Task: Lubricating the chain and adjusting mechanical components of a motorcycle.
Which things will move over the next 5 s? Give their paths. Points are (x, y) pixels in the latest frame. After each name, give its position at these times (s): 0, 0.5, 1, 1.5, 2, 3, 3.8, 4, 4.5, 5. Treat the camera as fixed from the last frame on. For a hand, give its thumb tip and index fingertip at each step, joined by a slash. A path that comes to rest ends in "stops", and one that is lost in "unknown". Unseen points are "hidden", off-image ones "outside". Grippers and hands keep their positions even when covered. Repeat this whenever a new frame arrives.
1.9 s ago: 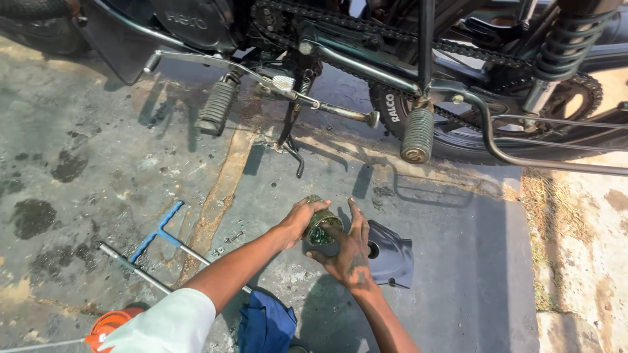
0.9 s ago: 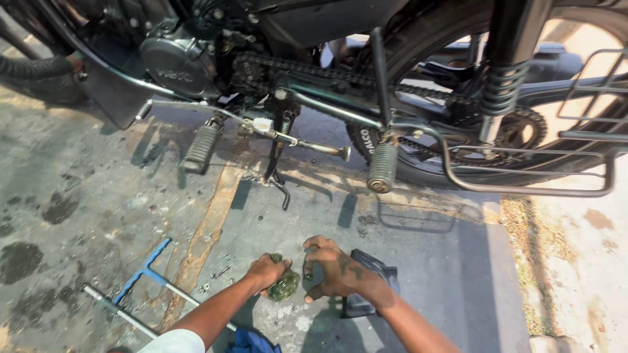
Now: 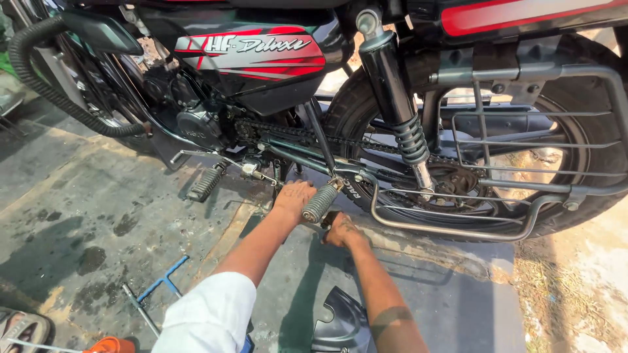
metal side stand with spring: (270, 180) (269, 183) (260, 188) (250, 205) (225, 190) stops
left hand: (308, 210)/(311, 192) (329, 200)/(330, 189) (313, 232)/(307, 225) (260, 276)/(252, 262) (268, 237)/(267, 216) (326, 231)/(326, 220) (332, 234)/(321, 227) (315, 213)/(308, 201) (41, 64)/outside (378, 209)/(401, 193)
right hand: (320, 241)/(324, 223) (338, 224)/(344, 218) (354, 216)/(366, 211) (348, 202)/(353, 196) (337, 197)/(359, 184) (309, 203)/(316, 186) (340, 209)/(358, 199) (346, 222)/(354, 210) (344, 216)/(359, 211) (338, 205)/(345, 196)

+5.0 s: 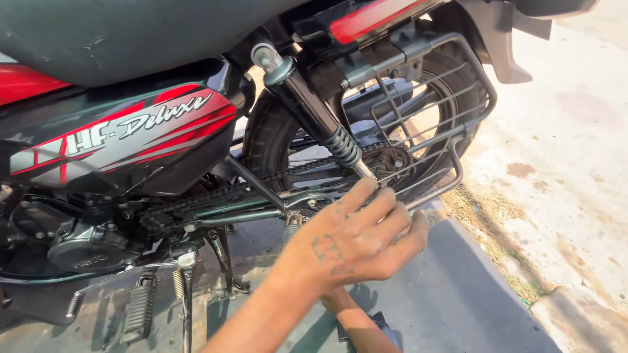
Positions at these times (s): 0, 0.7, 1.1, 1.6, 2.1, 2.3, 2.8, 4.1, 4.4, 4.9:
motorcycle rear wheel: (373, 147) (373, 147) (383, 151) (388, 157) (386, 152) (384, 152) (380, 151) (378, 153) (377, 154) (386, 152)
motorcycle drive chain: (275, 176) (275, 176) (277, 181) (287, 183) (268, 186) (263, 185) stops
left hand: (390, 243)/(404, 219) (329, 302)/(325, 265) (327, 300)/(326, 269) (345, 296)/(336, 272) (334, 289)/(332, 273) (331, 290)/(330, 274) (337, 286)/(333, 273) (336, 289)/(331, 279) stops
right hand: (307, 254)/(306, 242) (326, 214)/(314, 227) (315, 227)/(306, 234) (273, 251)/(281, 239) (283, 253)/(298, 226) (279, 251)/(294, 222) (267, 259)/(282, 222) (284, 252)/(278, 224) (275, 259)/(268, 225) (305, 258)/(316, 254)

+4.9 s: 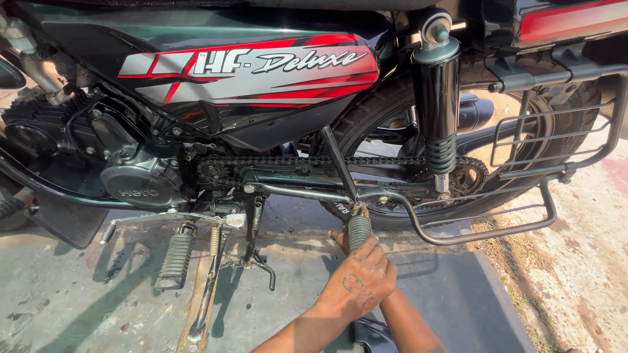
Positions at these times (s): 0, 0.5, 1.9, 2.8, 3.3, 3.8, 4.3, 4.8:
motorcycle rear wheel: (457, 160) (456, 164) (472, 153) (460, 144) (457, 155) (393, 184) stops
motorcycle drive chain: (334, 161) (332, 162) (344, 154) (339, 147) (333, 158) (315, 178) stops
left hand: (378, 280)/(376, 270) (383, 281)/(379, 268) (400, 287)/(377, 269) (406, 302)/(377, 273) (411, 306)/(380, 278) outside/(326, 337) outside outside/(294, 344)
right hand: (332, 242)/(343, 241) (312, 230)/(331, 239) (350, 251)/(355, 231) (351, 231)/(346, 234) (369, 253)/(378, 246) (383, 277)/(386, 262) (324, 336)/(323, 312) outside

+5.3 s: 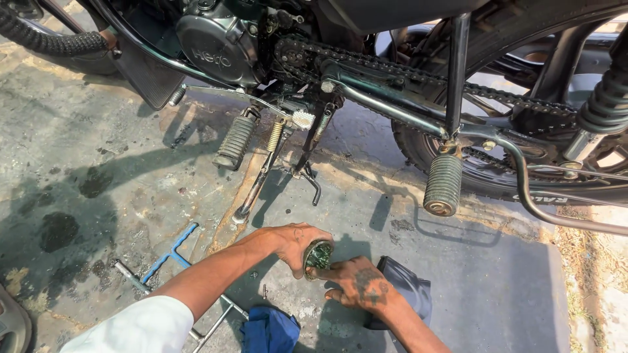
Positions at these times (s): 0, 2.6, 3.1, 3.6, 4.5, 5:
motorcycle rear wheel: (569, 113) outside (612, 120) (623, 110) (613, 111) (604, 110)
motorcycle drive chain: (422, 78) (440, 78) (446, 75) (445, 76) (440, 79) (429, 77)
left hand: (296, 280)/(327, 254) (311, 237)/(314, 228) (319, 254)/(320, 221) (325, 253)/(324, 223) (326, 250)/(323, 226) (322, 254)/(322, 225)
right hand: (327, 300)/(311, 271) (371, 140)/(410, 124) (379, 142)/(416, 125) (354, 139)/(402, 115) (357, 145)/(400, 121) (368, 141)/(369, 132)

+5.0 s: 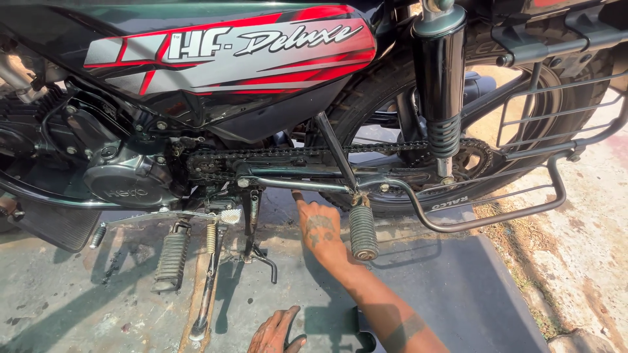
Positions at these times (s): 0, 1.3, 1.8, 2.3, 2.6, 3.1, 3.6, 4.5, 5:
motorcycle rear wheel: (461, 143) (501, 142) (527, 149) (515, 142) (491, 141) (419, 192) stops
motorcycle drive chain: (334, 149) (348, 140) (355, 149) (350, 143) (345, 141) (337, 161) stops
right hand: (306, 214)/(304, 205) (350, 202)/(345, 194) (329, 223)/(317, 189) (316, 227)/(327, 180) (324, 223)/(344, 197) (321, 267)/(329, 222) outside outside outside

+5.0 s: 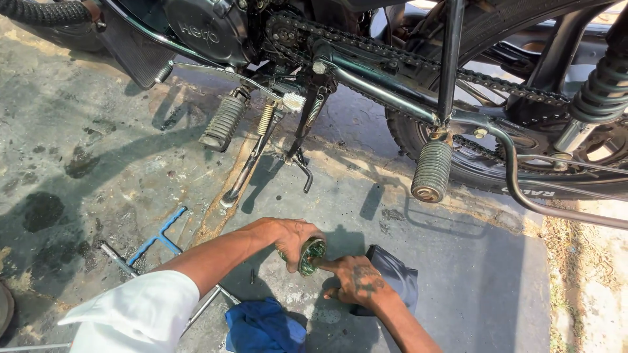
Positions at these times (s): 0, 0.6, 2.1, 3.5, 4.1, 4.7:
small green grease tub: (310, 255) (297, 260) (298, 251) stops
motorcycle rear wheel: (564, 108) (564, 108) (580, 105) (618, 104) (585, 96) (585, 96)
motorcycle drive chain: (417, 61) (417, 61) (414, 74) (430, 66) stops
left hand: (287, 274)/(318, 249) (279, 282)/(303, 252) (321, 222)/(329, 205) (301, 241)/(307, 225) (273, 117)/(258, 93) (215, 10)/outside
right hand: (327, 300)/(313, 260) (354, 267)/(357, 243) (404, 194)/(407, 189) (415, 146)/(450, 135) (402, 147)/(457, 141) (459, 140)/(414, 135)

